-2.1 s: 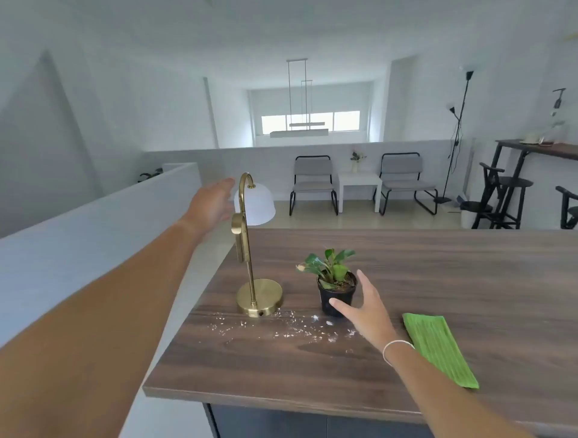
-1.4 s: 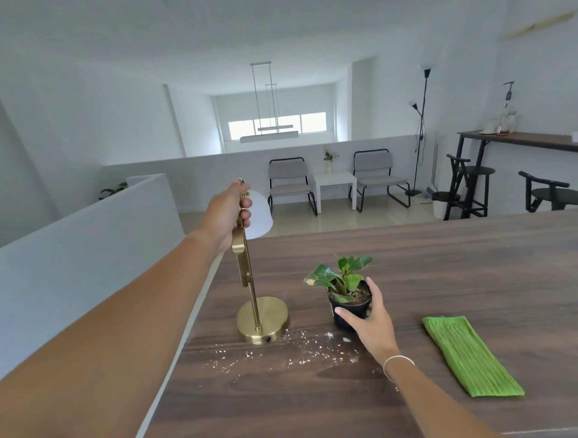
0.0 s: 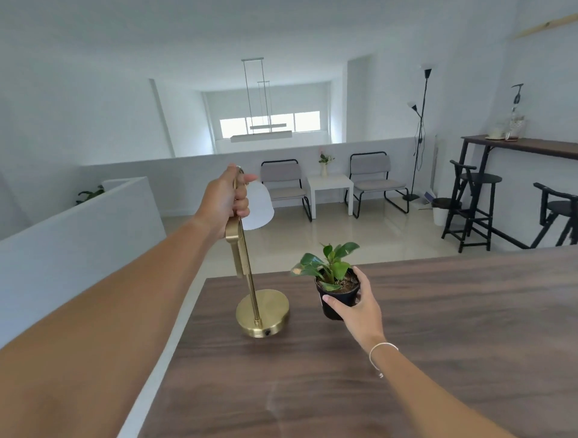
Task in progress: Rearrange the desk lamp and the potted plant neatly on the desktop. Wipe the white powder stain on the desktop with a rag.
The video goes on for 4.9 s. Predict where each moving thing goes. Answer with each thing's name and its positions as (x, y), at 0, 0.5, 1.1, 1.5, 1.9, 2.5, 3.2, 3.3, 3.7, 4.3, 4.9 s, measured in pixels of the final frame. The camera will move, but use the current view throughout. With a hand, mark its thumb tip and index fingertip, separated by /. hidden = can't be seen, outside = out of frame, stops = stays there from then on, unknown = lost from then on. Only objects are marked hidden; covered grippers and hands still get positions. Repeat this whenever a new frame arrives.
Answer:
left hand: (236, 167)/(255, 180) (246, 175)/(263, 189) (231, 186)/(253, 196) (235, 225)/(246, 224) (236, 379)/(249, 385) outside outside outside outside outside outside
right hand: (323, 300)/(349, 267) (316, 295)/(339, 267) (332, 315)/(369, 281) (342, 341)/(371, 306) outside/(397, 407) outside outside outside outside outside outside

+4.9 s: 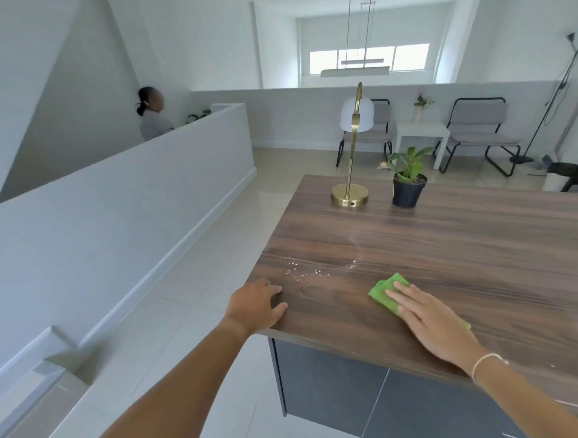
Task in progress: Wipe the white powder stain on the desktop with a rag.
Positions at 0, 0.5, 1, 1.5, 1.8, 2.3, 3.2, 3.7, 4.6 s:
green rag: (406, 303) (364, 316) (336, 287) (349, 245) (377, 237) (348, 236) (297, 229) (305, 222) (463, 251)
left hand: (286, 301)/(281, 285) (281, 296)/(279, 285) (279, 281)/(279, 269) (291, 250)/(290, 243) (291, 244)/(292, 243) (289, 243)/(291, 243) (289, 246)/(290, 241) (290, 247)/(290, 241) (354, 253)/(353, 245)
right hand: (400, 307)/(386, 288) (359, 322)/(341, 304) (327, 291)/(314, 276) (341, 244)/(333, 235) (371, 237)/(361, 228) (345, 238)/(332, 231) (296, 230)/(283, 228) (304, 221)/(291, 219) (451, 245)/(449, 235)

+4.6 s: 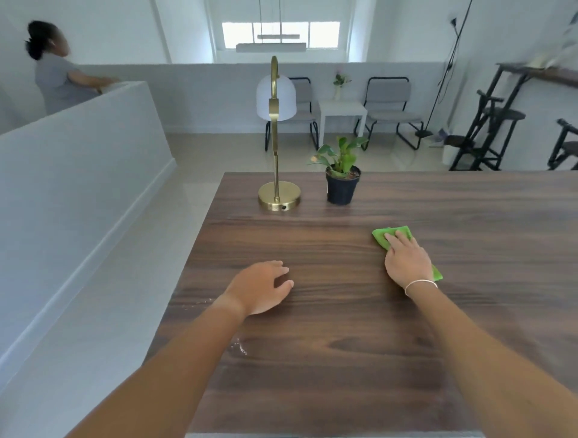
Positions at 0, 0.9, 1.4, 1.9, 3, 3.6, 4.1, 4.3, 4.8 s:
green rag: (403, 249) (383, 282) (424, 347) (438, 368) (439, 381) (410, 361) (412, 362) (407, 358) (311, 357)
left hand: (291, 279)/(289, 265) (309, 286)/(306, 270) (321, 298)/(312, 278) (339, 325)/(332, 299) (329, 330)/(326, 303) (336, 326)/(331, 299) (449, 375)/(405, 335) (446, 374)/(401, 319) (339, 367)/(313, 321)
right hand: (392, 247)/(388, 233) (380, 288)/(365, 269) (423, 356)/(402, 330) (436, 381)/(413, 349) (446, 396)/(411, 371) (425, 321)/(410, 294) (459, 317)/(450, 293) (458, 316)/(448, 292) (456, 317)/(443, 293)

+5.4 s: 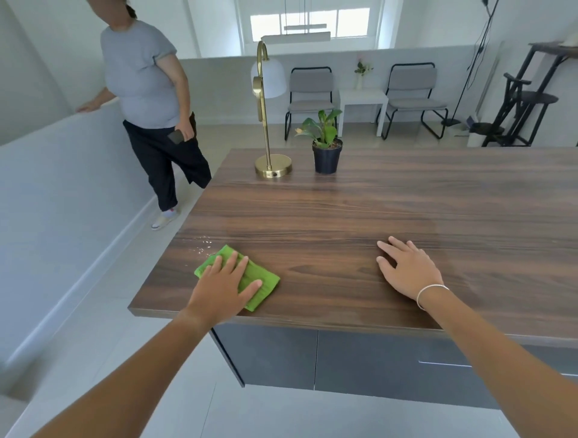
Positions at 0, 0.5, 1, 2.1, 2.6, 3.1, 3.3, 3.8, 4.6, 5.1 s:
green rag: (238, 276) (233, 253) (218, 255) (193, 288) (238, 290) (238, 282) (275, 274) (357, 282) (418, 225) (402, 214)
left hand: (258, 281)/(245, 254) (249, 256)/(240, 234) (234, 260)/(229, 236) (216, 289)/(204, 265) (221, 280)/(218, 254) (175, 270)/(181, 253) (197, 264)/(204, 246) (259, 255)/(265, 237) (296, 237)/(294, 219) (297, 236)/(294, 218)
right hand: (378, 257)/(377, 242) (302, 253)/(303, 239) (304, 253)/(303, 238) (304, 253)/(303, 239) (299, 254)/(300, 239) (213, 291)/(206, 270) (253, 277)/(248, 257) (335, 283)/(327, 262) (401, 221)/(395, 207) (388, 213)/(379, 200)

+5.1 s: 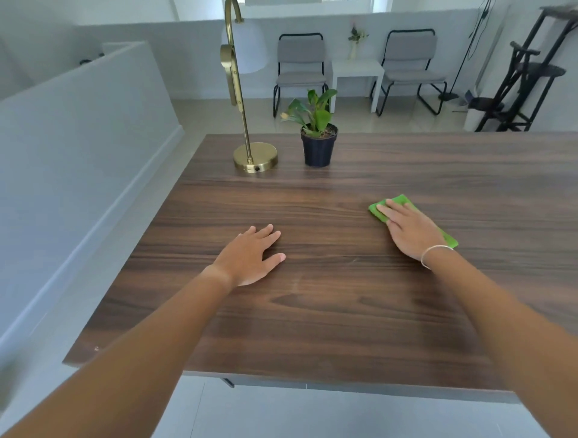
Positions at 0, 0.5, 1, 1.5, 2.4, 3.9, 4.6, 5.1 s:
green rag: (408, 221) (440, 271) (265, 321) (162, 346) (249, 342) (346, 199) (426, 236) (451, 297)
left hand: (282, 253)/(278, 228) (269, 262)/(266, 237) (137, 289)/(151, 270) (117, 283)/(141, 268) (147, 289)/(164, 266) (245, 220)/(246, 204) (239, 235)/(239, 219) (216, 283)/(219, 260)
right hand: (392, 219)/(380, 202) (417, 271)/(399, 249) (246, 322)/(227, 298) (143, 349)/(126, 329) (232, 344)/(215, 319) (327, 199)/(318, 183) (402, 230)/(398, 211) (417, 285)/(418, 258)

